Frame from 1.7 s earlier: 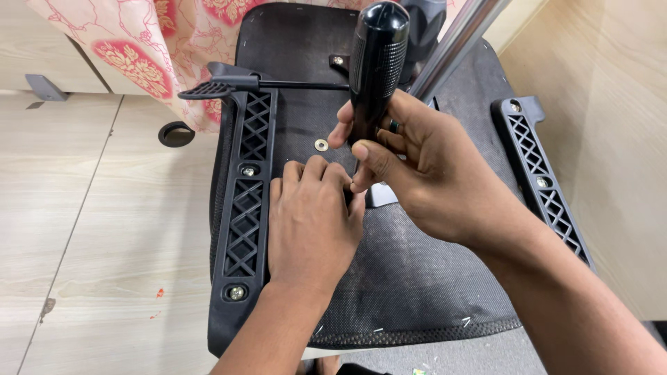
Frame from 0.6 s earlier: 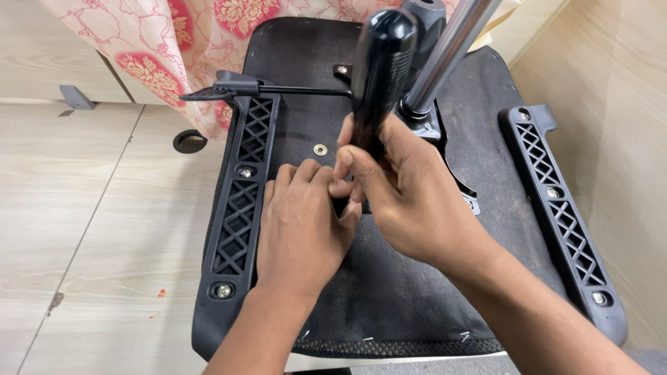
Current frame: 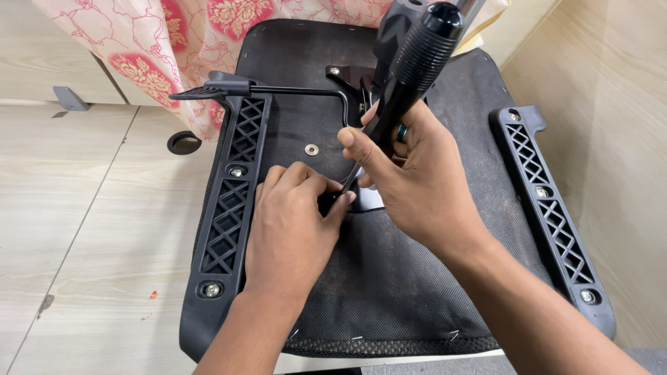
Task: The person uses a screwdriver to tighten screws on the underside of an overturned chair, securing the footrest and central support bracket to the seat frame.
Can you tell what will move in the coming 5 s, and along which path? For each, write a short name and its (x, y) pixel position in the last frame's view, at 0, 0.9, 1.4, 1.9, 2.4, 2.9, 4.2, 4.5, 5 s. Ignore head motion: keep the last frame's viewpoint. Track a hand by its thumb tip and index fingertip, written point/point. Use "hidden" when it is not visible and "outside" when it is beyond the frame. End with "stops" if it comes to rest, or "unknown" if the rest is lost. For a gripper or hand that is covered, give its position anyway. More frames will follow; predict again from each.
black-handled screwdriver: (399, 96) (367, 83) (386, 99) (388, 94) (383, 86) (385, 91) (395, 94) (382, 99) (388, 102)
right hand: (344, 132)/(360, 124) (353, 144)/(343, 117) (361, 154)/(363, 122) (362, 150)/(354, 118) (358, 145)/(353, 115) (352, 152)/(364, 131) (366, 159)/(371, 129) (362, 163)/(349, 127) (362, 163)/(356, 158)

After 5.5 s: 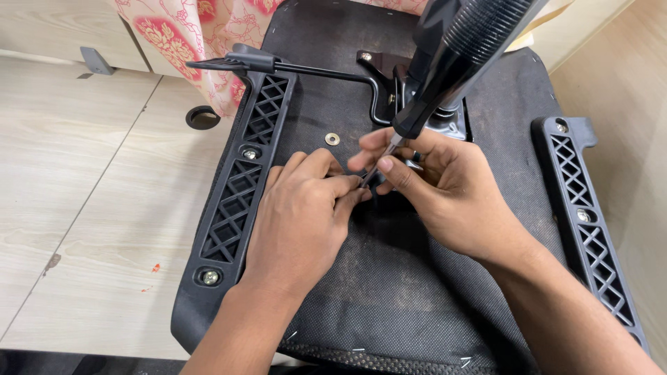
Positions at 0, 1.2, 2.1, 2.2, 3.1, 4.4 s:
black-handled screwdriver: (434, 87) (430, 81) (431, 70) (434, 69) (431, 71) (419, 86)
left hand: (361, 191)/(357, 186) (364, 191)/(361, 185) (352, 180)/(364, 183) (348, 172)/(362, 180) (368, 184)/(360, 184) (371, 195)/(357, 182)
right hand: (382, 159)/(366, 146) (379, 155)/(376, 150) (395, 135)/(385, 124) (397, 134)/(385, 122) (382, 145)/(377, 145) (400, 124)/(377, 121)

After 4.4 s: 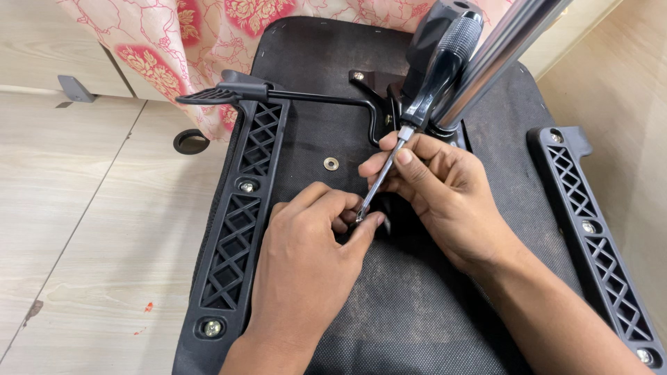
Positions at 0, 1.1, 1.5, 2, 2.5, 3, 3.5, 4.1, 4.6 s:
black-handled screwdriver: (419, 110) (419, 103) (442, 112) (439, 113) (445, 112) (443, 114) (436, 117) (438, 110) (422, 105)
left hand: (377, 223)/(361, 210) (367, 228)/(359, 218) (367, 219)/(353, 227) (369, 225)/(355, 224) (367, 221)/(357, 218) (368, 222)/(358, 219) (368, 223)/(356, 220) (369, 224)/(356, 231) (371, 224)/(355, 235)
right hand: (402, 150)/(378, 146) (386, 181)/(371, 173) (391, 188)/(377, 175) (385, 193)/(377, 184) (391, 189)/(381, 174) (386, 193)/(384, 179) (386, 195)/(375, 185) (389, 191)/(380, 182) (377, 193)/(373, 183)

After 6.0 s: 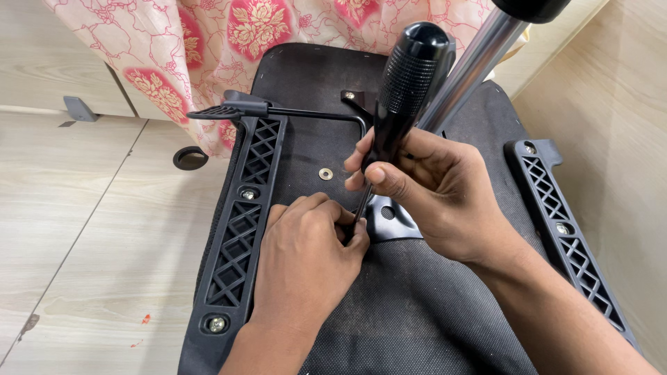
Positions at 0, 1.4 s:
left hand: (361, 229)/(347, 229) (360, 216)/(358, 207)
right hand: (375, 172)/(359, 151) (385, 151)/(365, 120)

